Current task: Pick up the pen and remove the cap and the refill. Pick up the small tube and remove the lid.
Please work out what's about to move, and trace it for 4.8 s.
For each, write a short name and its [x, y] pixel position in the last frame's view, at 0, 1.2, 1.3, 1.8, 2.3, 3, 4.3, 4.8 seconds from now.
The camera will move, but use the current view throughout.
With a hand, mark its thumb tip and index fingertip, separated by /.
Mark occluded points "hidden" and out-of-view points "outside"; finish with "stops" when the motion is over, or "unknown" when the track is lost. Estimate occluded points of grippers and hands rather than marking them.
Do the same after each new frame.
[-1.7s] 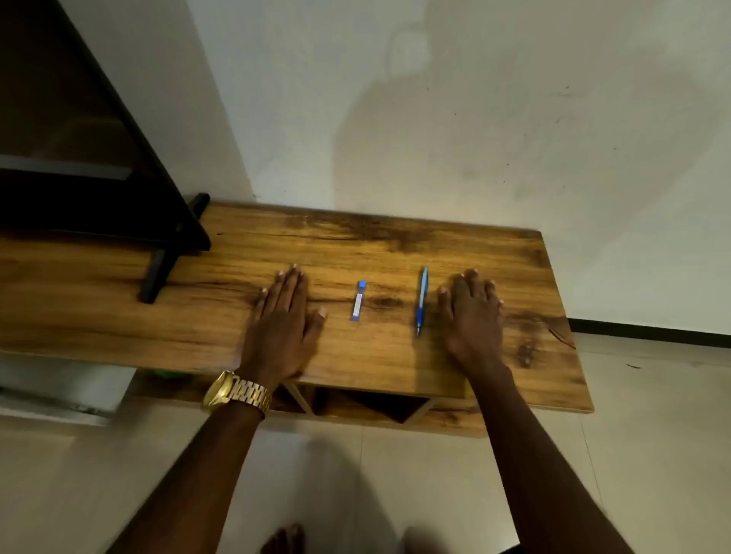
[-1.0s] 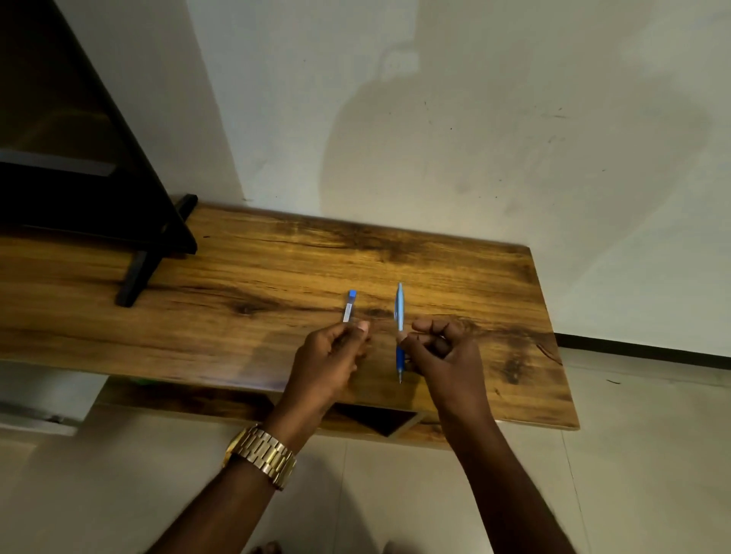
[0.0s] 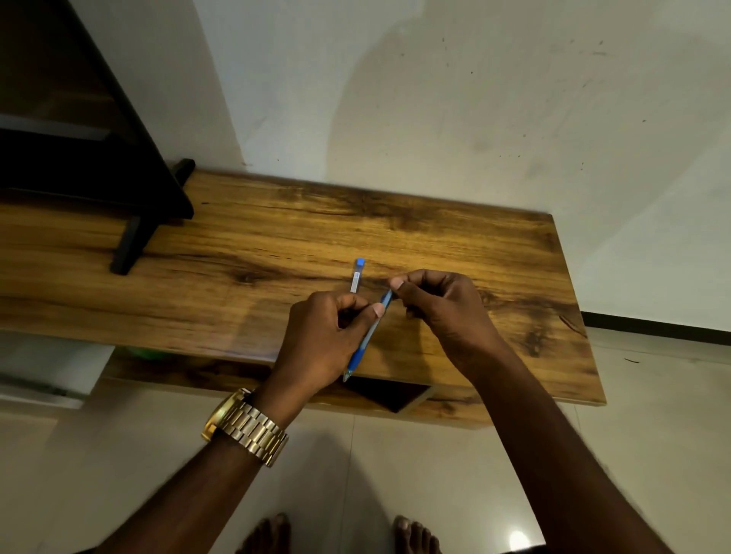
blue mechanical pen: [369, 334] [381, 333] [384, 334] [388, 342] [382, 346] [387, 331] [450, 327] [450, 327]
small refill tube with white label: [356, 280] [356, 280] [356, 280] [356, 280] [356, 280] [356, 280] [354, 300] [382, 289]
small blue tube lid: [360, 263] [360, 263] [360, 263] [360, 263] [360, 263] [360, 263] [372, 285] [405, 268]
small translucent pen cap: [393, 288] hidden hidden hidden [440, 292] stops
left hand: [378, 306]/[380, 308] [386, 304]/[387, 306] [387, 305]/[388, 307] [393, 312]/[395, 314] [387, 309]/[389, 311] [377, 293]/[377, 291] [346, 311]/[339, 305] [371, 309]/[366, 298]
right hand: [401, 281]/[397, 287] [412, 284]/[411, 292] [410, 287]/[409, 294] [412, 292]/[408, 301] [470, 281]/[469, 284] [395, 323]/[396, 323] [451, 259]/[445, 266] [436, 270]/[425, 279]

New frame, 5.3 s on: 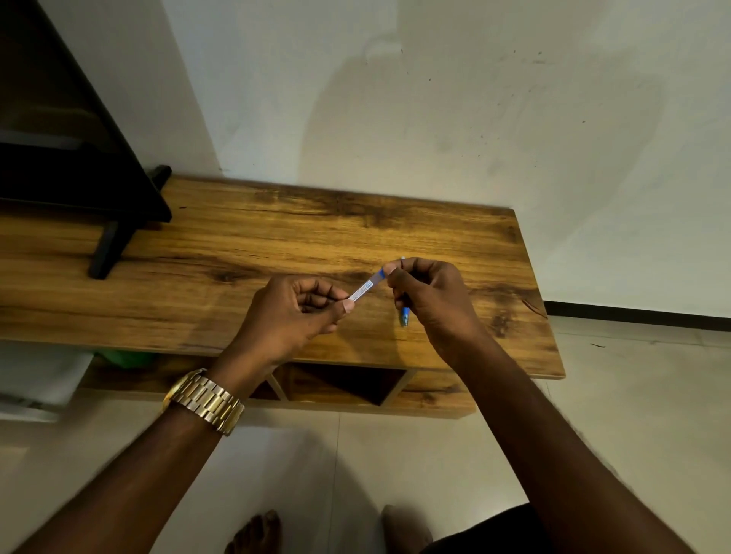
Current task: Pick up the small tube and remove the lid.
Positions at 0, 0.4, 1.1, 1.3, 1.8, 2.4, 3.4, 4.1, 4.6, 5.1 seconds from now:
small refill tube with white label: [362, 290] [349, 272] [360, 277] [354, 278] [351, 275] [343, 270] [346, 262] [353, 261] [368, 280] [356, 268]
small blue tube lid: [383, 273] hidden hidden hidden hidden [429, 304] stops
left hand: [349, 308]/[346, 299] [341, 289]/[335, 280] [340, 277]/[345, 271] [338, 277]/[342, 266] [332, 272]/[333, 264] [326, 257]/[329, 253] [328, 252]/[333, 247] [332, 255]/[335, 248] [349, 272]/[350, 265] [331, 264]/[335, 259]
right hand: [391, 269]/[383, 275] [428, 300]/[431, 296] [387, 276]/[364, 279] [379, 281]/[364, 283] [371, 280]/[360, 281] [358, 287]/[351, 287] [366, 278]/[357, 276] [379, 267]/[359, 274] [427, 257]/[369, 258] [436, 240]/[384, 246]

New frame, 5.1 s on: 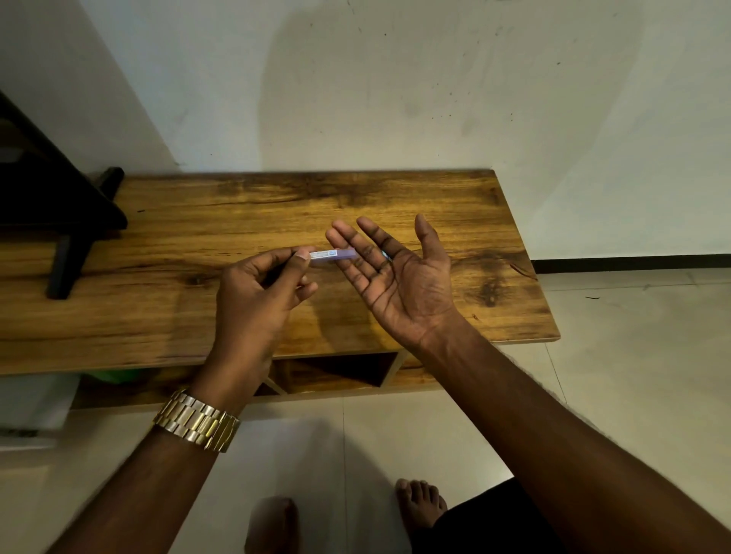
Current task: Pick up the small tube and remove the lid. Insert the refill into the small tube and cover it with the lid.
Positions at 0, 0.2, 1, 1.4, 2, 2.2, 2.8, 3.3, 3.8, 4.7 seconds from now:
blue mechanical pen: [386, 255] [386, 255] [386, 255] [386, 255] [386, 255] [386, 255] [386, 255] [386, 255] [382, 264] [354, 268]
small refill tube with white label: [327, 255] [318, 248] [298, 265] [307, 272] hidden hidden hidden hidden hidden [306, 273]
thin dark refill lead: hidden [364, 259] hidden hidden hidden hidden [350, 253] [443, 230] [446, 243] hidden
left hand: [301, 254]/[306, 248] [293, 250]/[300, 245] [290, 273]/[286, 271] [300, 271]/[293, 267] [347, 284]/[348, 267] [344, 293]/[353, 270] [348, 268]/[339, 266] [382, 286]/[380, 249] [382, 275]/[360, 275] [380, 274]/[358, 251]
right hand: [410, 214]/[357, 226] [396, 217]/[356, 237] [428, 222]/[378, 234] [433, 218]/[378, 232] [381, 230]/[340, 261] [374, 232]/[333, 265] [352, 266]/[352, 264] [436, 216]/[434, 214] [434, 221]/[433, 217] [418, 224]/[418, 222]

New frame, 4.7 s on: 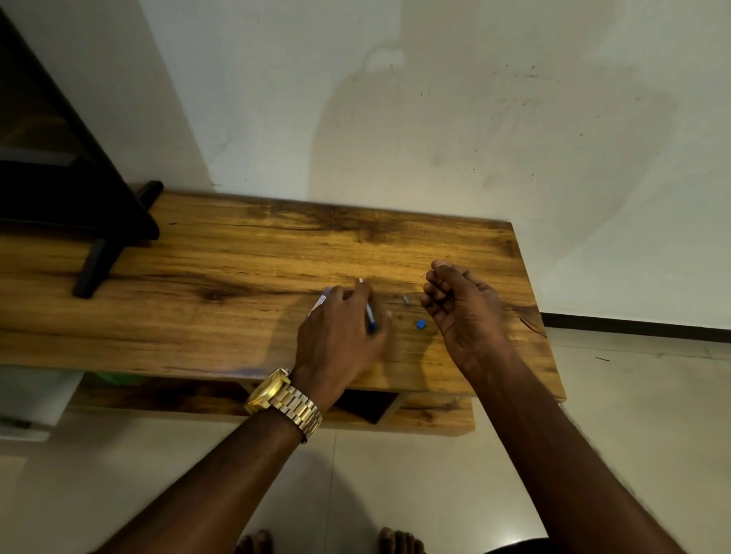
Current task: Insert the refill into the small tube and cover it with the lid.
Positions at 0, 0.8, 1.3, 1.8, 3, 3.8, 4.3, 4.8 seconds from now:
blue mechanical pen: [369, 311] [354, 303] [329, 302] [340, 304] [294, 284] [332, 306] [341, 313] [333, 311]
thin dark refill lead: hidden [419, 276] [400, 263] hidden hidden hidden hidden hidden
left hand: [391, 313]/[372, 288] [355, 308]/[356, 313] [349, 306]/[357, 295] [351, 305]/[359, 292] [346, 288]/[346, 280] [357, 309]/[359, 293] stops
right hand: [434, 269]/[434, 267] [425, 259]/[423, 261] [415, 256]/[413, 258] [418, 259]/[413, 262] [427, 300]/[429, 298] [408, 271]/[405, 261] [404, 278]/[398, 269] [404, 278]/[395, 271]

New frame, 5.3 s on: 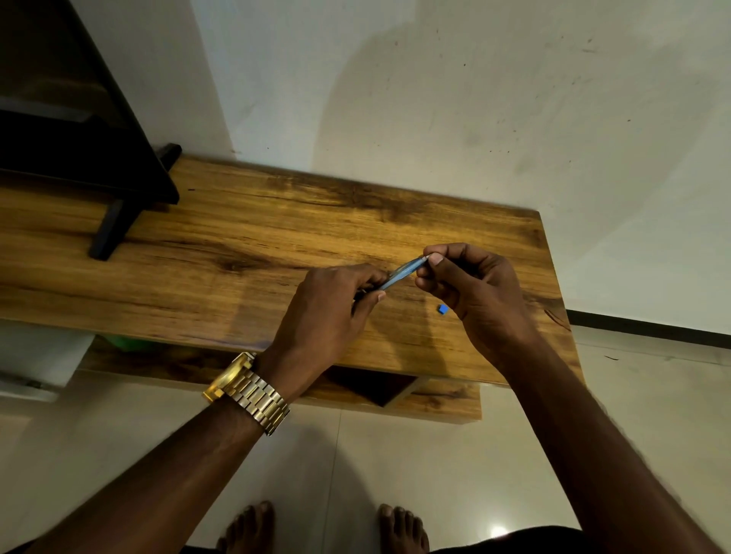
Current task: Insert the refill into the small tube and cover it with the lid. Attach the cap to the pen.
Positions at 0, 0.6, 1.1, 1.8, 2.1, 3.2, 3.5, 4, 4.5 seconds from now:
blue mechanical pen: [386, 284] [384, 292] [375, 261] [374, 273] [381, 275] [385, 291] [390, 285] [395, 294] [386, 296]
small translucent pen cap: [428, 283] [428, 283] [428, 283] [429, 255] [430, 240] [421, 263] [406, 243] [399, 260] [392, 259]
tiny white eraser plug: [428, 257] [426, 278] [396, 219] [408, 236] [417, 243] hidden hidden hidden hidden
left hand: [380, 291]/[387, 269] [376, 297]/[386, 277] [375, 274]/[377, 264] [369, 281]/[373, 265] [375, 284]/[380, 264] [380, 298]/[388, 278] [392, 298]/[388, 286] [403, 299]/[390, 294] [327, 264]/[320, 260]
right hand: [435, 263]/[426, 257] [435, 283]/[426, 273] [457, 270]/[455, 261] [441, 250]/[433, 239] [439, 246]/[436, 237] [427, 266]/[427, 257] [479, 237]/[471, 234] [485, 252]/[480, 249] [470, 278]/[465, 275]

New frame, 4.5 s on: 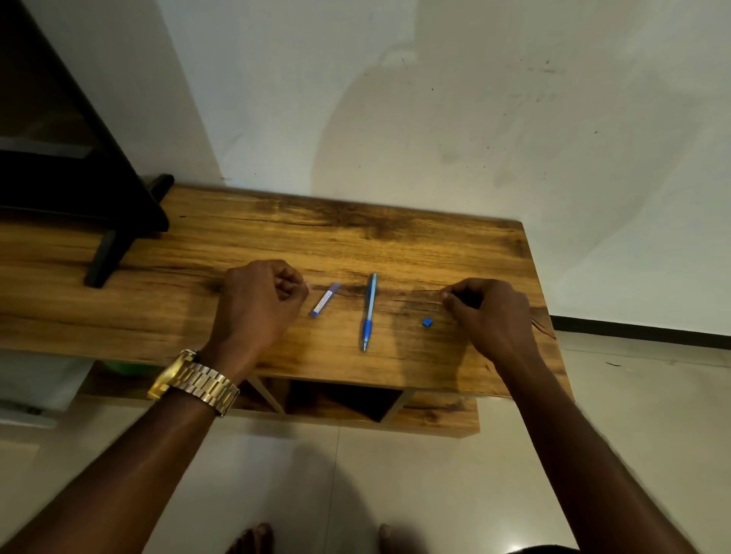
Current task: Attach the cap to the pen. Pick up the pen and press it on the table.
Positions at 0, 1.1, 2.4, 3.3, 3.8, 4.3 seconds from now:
blue mechanical pen: [369, 312] [369, 312] [369, 312] [369, 311] [394, 268] [362, 242]
small refill tube with white label: [324, 300] [336, 285] [341, 282] [314, 294] stops
small blue tube lid: [427, 322] hidden [366, 269] [317, 276] stops
small translucent pen cap: [375, 276] [375, 276] [375, 276] [376, 276] [424, 229] [399, 191]
left hand: [308, 283]/[302, 280] [332, 297]/[330, 288] [329, 295]/[329, 285] [318, 298]/[287, 253] [342, 325]/[280, 260] [341, 328]/[282, 261]
right hand: [448, 291]/[444, 288] [414, 294]/[415, 287] [398, 272]/[395, 265] [364, 297]/[377, 281] [406, 246]/[389, 253] [379, 221]/[401, 179]

